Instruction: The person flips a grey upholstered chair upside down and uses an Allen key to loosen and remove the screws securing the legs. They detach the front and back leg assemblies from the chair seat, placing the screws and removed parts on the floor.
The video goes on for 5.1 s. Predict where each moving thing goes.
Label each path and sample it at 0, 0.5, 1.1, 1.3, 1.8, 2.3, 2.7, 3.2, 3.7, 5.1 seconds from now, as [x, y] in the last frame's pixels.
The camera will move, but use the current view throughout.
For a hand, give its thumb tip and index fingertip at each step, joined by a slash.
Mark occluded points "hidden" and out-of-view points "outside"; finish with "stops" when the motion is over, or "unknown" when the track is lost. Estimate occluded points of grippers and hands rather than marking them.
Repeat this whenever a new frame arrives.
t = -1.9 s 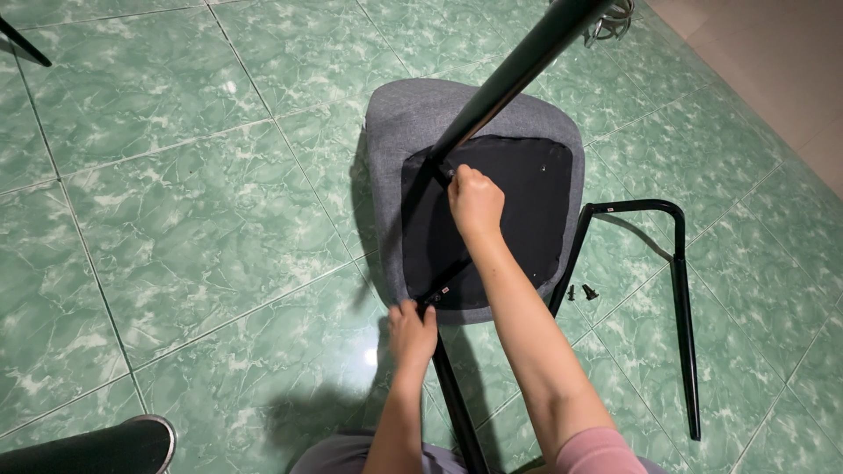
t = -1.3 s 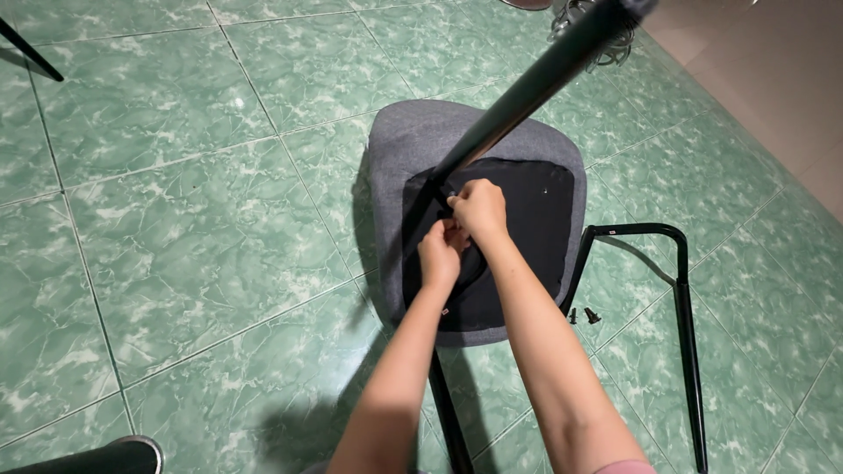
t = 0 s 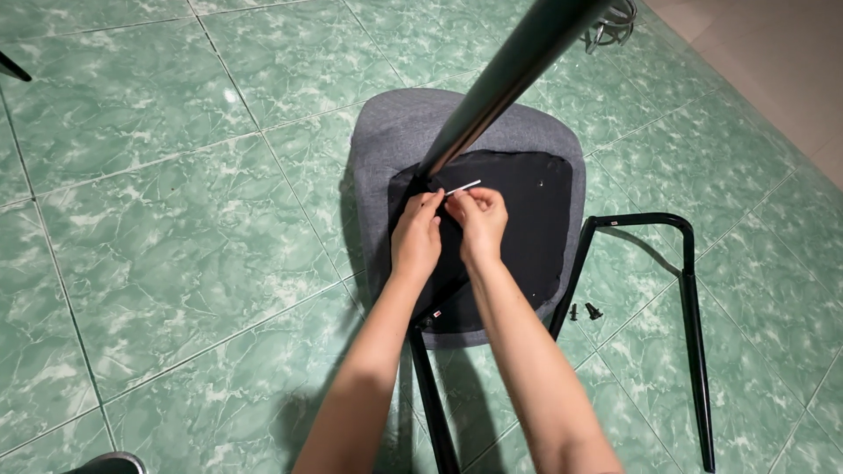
small silver Allen key: [462, 188] [442, 182] [440, 184] [466, 173] [454, 202] [449, 200] [447, 197] [445, 195] [448, 198] [442, 202]
left hand: [435, 220]/[440, 192] [432, 218]/[436, 191] [423, 216]/[428, 189] [425, 222]/[425, 197] [437, 231]/[436, 205] [438, 229]/[434, 210] [437, 194]/[443, 180] [442, 196]/[446, 188] [442, 195]/[442, 190] [442, 198]/[440, 195]
right hand: [460, 189]/[468, 190] [443, 188]/[446, 182] [445, 181]/[451, 181] [469, 187]/[470, 190] [465, 207]/[470, 209] [460, 202]/[463, 203] [448, 196]/[451, 187] [469, 203]/[477, 179] [449, 205]/[454, 194] [440, 207]/[451, 197]

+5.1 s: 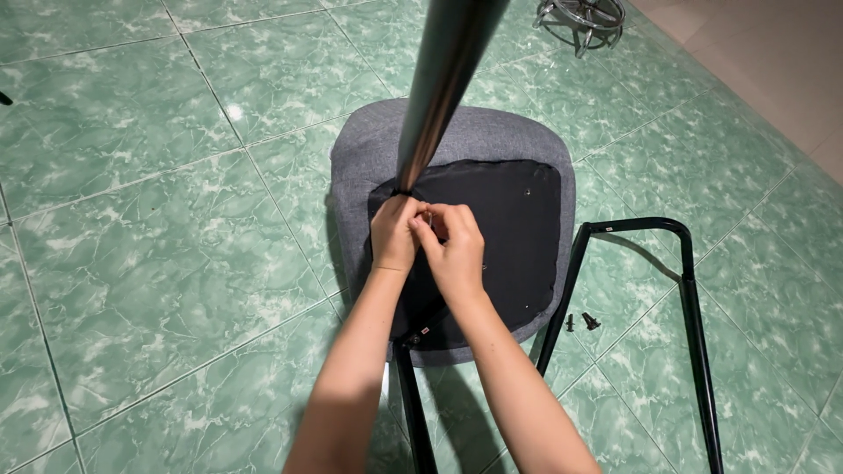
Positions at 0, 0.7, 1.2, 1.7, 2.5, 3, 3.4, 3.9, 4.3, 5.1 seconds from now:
small silver Allen key: [421, 215] [426, 211] [426, 215] [434, 207] [427, 213] [423, 205] [433, 209] [429, 208] [428, 211] [427, 231]
right hand: [418, 220]/[429, 210] [424, 219]/[434, 212] [430, 213]/[430, 203] [429, 216]/[443, 206] [442, 214]/[440, 198] [435, 236]/[444, 216] [433, 234]/[443, 214] [434, 233]/[444, 214] [434, 234]/[443, 216] [437, 248]/[447, 229]

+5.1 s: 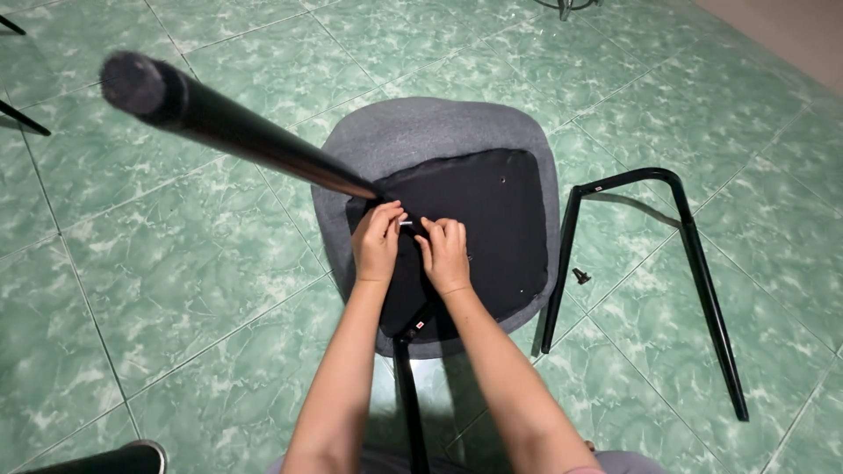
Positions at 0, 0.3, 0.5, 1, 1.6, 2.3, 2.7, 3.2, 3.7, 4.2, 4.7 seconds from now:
small silver Allen key: [403, 222] [411, 216] [396, 215] [374, 225] [383, 217] [383, 226] [357, 223] [369, 255] [466, 258] [555, 265] [526, 291]
black screw: hidden hidden hidden [397, 207] [399, 207] [398, 212] [395, 222] [392, 234] [512, 247] [617, 280] [581, 286]
left hand: [396, 214]/[398, 208] [396, 217]/[403, 204] [398, 211]/[396, 206] [388, 225]/[382, 216] [404, 205]/[395, 202] [408, 212]/[395, 206] [383, 205]/[382, 206] [378, 231]/[388, 229] [482, 245]/[502, 253] [563, 278]/[571, 274] [531, 301]/[535, 294]
right hand: [418, 236]/[425, 218] [419, 236]/[426, 217] [419, 235]/[426, 216] [418, 235]/[425, 216] [420, 235]/[427, 217] [419, 236]/[427, 219] [418, 235]/[427, 219] [419, 239]/[429, 216] [505, 253]/[502, 245] [610, 275]/[614, 274] [572, 290]/[584, 286]

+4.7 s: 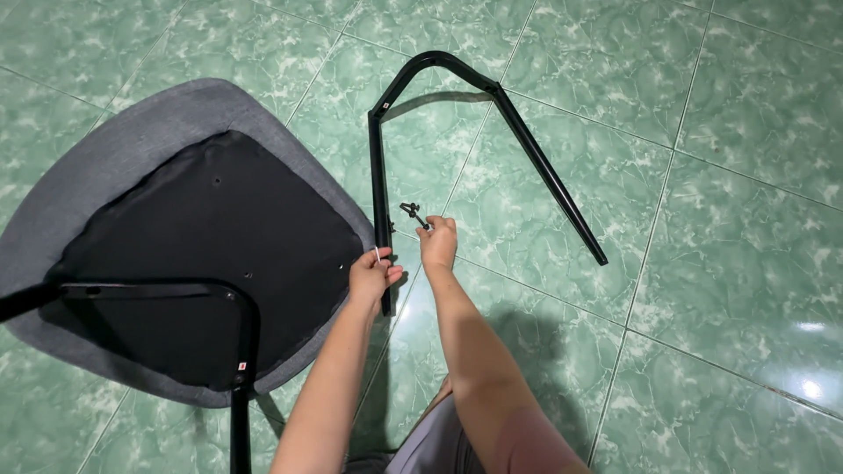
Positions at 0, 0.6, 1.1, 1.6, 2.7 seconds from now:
small silver Allen key: [377, 255] [208, 303] [269, 391] [244, 365] [218, 356]
black screw: [423, 222] [415, 241] stops
left hand: [385, 263]/[388, 253] [211, 317]/[203, 320] [256, 403]/[255, 409] [244, 367]/[258, 370] [227, 370]/[239, 361]
right hand: [419, 230]/[428, 219] [214, 313]/[205, 296] [271, 378]/[272, 377] [253, 361]/[256, 359] [230, 356]/[239, 360]

